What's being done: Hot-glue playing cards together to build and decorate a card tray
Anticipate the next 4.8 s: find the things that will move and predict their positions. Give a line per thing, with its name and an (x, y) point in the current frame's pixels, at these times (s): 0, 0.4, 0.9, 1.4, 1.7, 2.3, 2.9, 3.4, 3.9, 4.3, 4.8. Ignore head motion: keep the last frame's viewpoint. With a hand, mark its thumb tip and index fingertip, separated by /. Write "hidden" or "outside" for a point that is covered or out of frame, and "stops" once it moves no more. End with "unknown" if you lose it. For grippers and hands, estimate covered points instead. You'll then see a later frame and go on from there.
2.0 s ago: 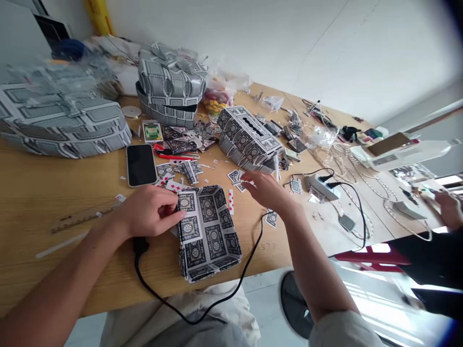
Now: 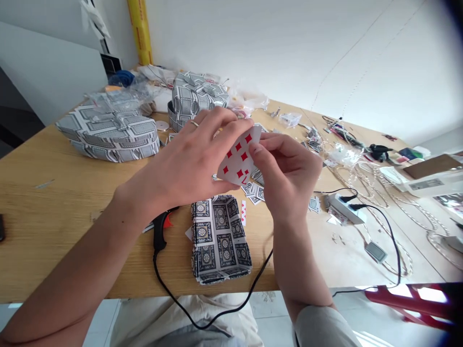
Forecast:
seven of diamonds playing card: (239, 157) (247, 151) (252, 156) (253, 138) (254, 135) (262, 141) (259, 149) (255, 148) (253, 150) (251, 151) (249, 146)
left hand: (240, 181)/(261, 138) (250, 192)/(264, 122) (251, 197)/(268, 127) (254, 175)/(247, 147) (250, 170)/(241, 127) (249, 145)/(249, 143) (251, 142)/(251, 150) (249, 139)/(248, 143) (244, 139)/(244, 147) (246, 139)/(242, 147) (240, 138)/(238, 142)
right hand: (253, 141)/(251, 155) (258, 140)/(232, 147) (256, 145)/(238, 143) (274, 143)/(257, 124) (249, 156)/(255, 123) (251, 151)/(260, 133) (249, 150)/(256, 139) (257, 144)/(256, 134) (257, 146)/(259, 146) (256, 147)/(256, 149) (250, 148)/(250, 145)

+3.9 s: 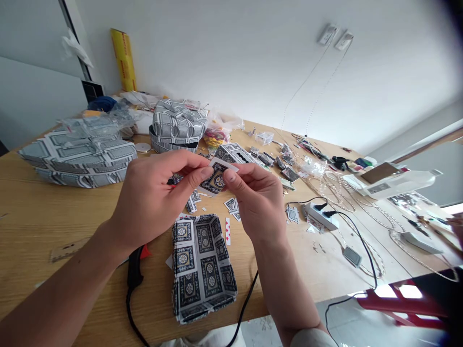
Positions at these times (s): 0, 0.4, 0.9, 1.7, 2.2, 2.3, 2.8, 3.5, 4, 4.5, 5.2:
seven of diamonds playing card: (218, 177) (217, 178) (215, 174) (214, 174) (215, 173) (215, 173) (216, 179) (213, 172) (220, 167) (216, 184) (213, 206)
left hand: (211, 168)/(212, 173) (212, 168)/(210, 174) (207, 167)/(207, 170) (203, 165)/(202, 169) (203, 164)/(202, 170) (203, 164)/(202, 170) (206, 168)/(205, 176) (209, 165)/(210, 168) (219, 179)/(220, 161) (223, 202)/(232, 168) (219, 221)/(219, 197)
right hand: (222, 173)/(226, 171) (221, 173)/(224, 174) (216, 175)/(219, 170) (202, 181)/(212, 191) (205, 179)/(209, 196) (209, 174)/(206, 192) (224, 167)/(221, 188) (203, 185)/(214, 155) (213, 176)/(219, 155) (214, 182)/(218, 174) (214, 208)/(223, 208)

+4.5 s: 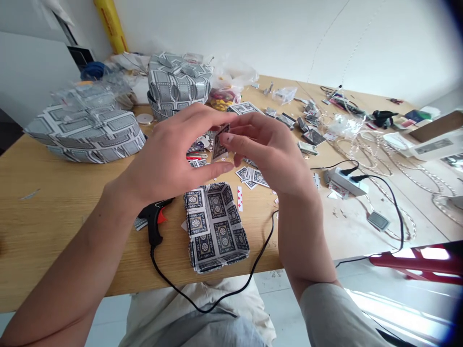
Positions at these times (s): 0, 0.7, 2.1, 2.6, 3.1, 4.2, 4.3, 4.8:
seven of diamonds playing card: (221, 142) (222, 174) (227, 188) (229, 189) (228, 190) (228, 189) stops
left hand: (231, 163)/(242, 118) (229, 188)/(229, 163) (237, 197)/(231, 183) stops
right hand: (217, 137)/(223, 131) (223, 175)/(233, 175) (221, 185)/(228, 181) (224, 180)/(230, 181) (225, 189)/(232, 184) (227, 184)/(231, 183) (226, 184)/(230, 183) (219, 168)/(226, 167)

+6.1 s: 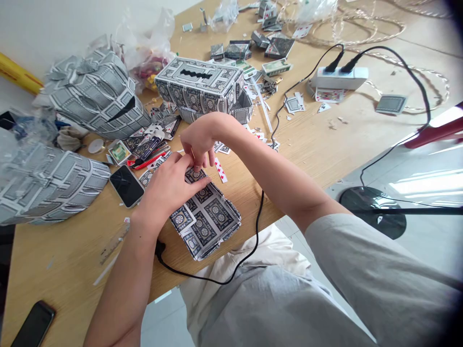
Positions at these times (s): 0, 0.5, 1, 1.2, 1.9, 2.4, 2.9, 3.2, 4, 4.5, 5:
eight of diamonds playing card: hidden (231, 140) (231, 140) (231, 140) (231, 140) (231, 140) (231, 140) (231, 140) (226, 142) (93, 138) (36, 150)
left hand: (207, 179)/(198, 168) (192, 163)/(196, 167) (195, 164)/(195, 168) (195, 164)/(195, 167) (197, 164)/(197, 167) (198, 164)/(197, 166) (197, 162)/(198, 165) (197, 163)/(199, 163) (150, 149)/(151, 151) (160, 164)/(111, 106) (131, 157)/(61, 99)
right hand: (196, 171)/(189, 160) (195, 184)/(204, 179) (193, 181)/(206, 176) (193, 180)/(207, 176) (197, 176)/(200, 172) (198, 176)/(200, 169) (195, 177)/(201, 172) (197, 176)/(200, 172) (236, 140)/(229, 140) (117, 124)/(113, 121) (57, 118)/(79, 135)

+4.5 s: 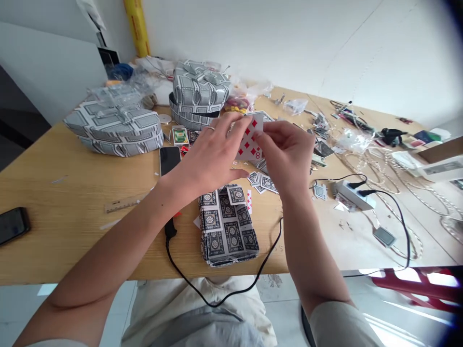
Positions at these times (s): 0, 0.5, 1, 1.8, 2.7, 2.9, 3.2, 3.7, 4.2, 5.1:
eight of diamonds playing card: (250, 137) (243, 129) (260, 132) (261, 136) (265, 125) (265, 125) (267, 127) (266, 128) (267, 127) (262, 126)
left hand: (246, 172)/(262, 125) (249, 159)/(255, 109) (258, 165)/(257, 112) (259, 160)/(259, 127) (246, 125)/(243, 126) (246, 125)/(243, 129) (246, 125)/(243, 130) (247, 126)/(244, 130) (247, 126)/(243, 132) (244, 121)/(238, 130)
right hand: (255, 135)/(252, 132) (253, 118)/(236, 127) (262, 126)/(244, 121) (257, 134)/(252, 123) (256, 129)/(253, 122) (256, 128)/(251, 123) (257, 130)/(254, 124) (257, 130)/(252, 123) (257, 130)/(254, 126) (255, 124)/(253, 144)

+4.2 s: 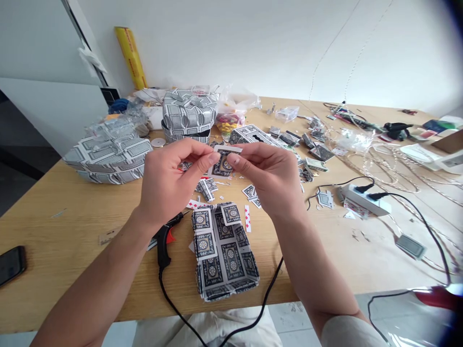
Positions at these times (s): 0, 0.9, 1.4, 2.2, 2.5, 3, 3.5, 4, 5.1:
eight of diamonds playing card: (226, 161) (220, 161) (218, 157) (218, 153) (220, 153) (231, 152) (237, 197) (246, 220) (249, 228)
left hand: (217, 155)/(217, 159) (213, 150)/(211, 158) (211, 145)/(207, 155) (213, 144)/(207, 154) (215, 142)/(207, 155) (222, 150)/(221, 135) (254, 216)/(241, 191) (254, 236)/(237, 226) (257, 251)/(247, 222)
right hand: (225, 158)/(226, 153) (219, 156)/(228, 170) (217, 159)/(220, 179) (224, 153)/(229, 185) (225, 154)/(225, 173) (213, 179)/(224, 121) (237, 219)/(240, 187) (248, 243)/(240, 216) (250, 247)/(247, 219)

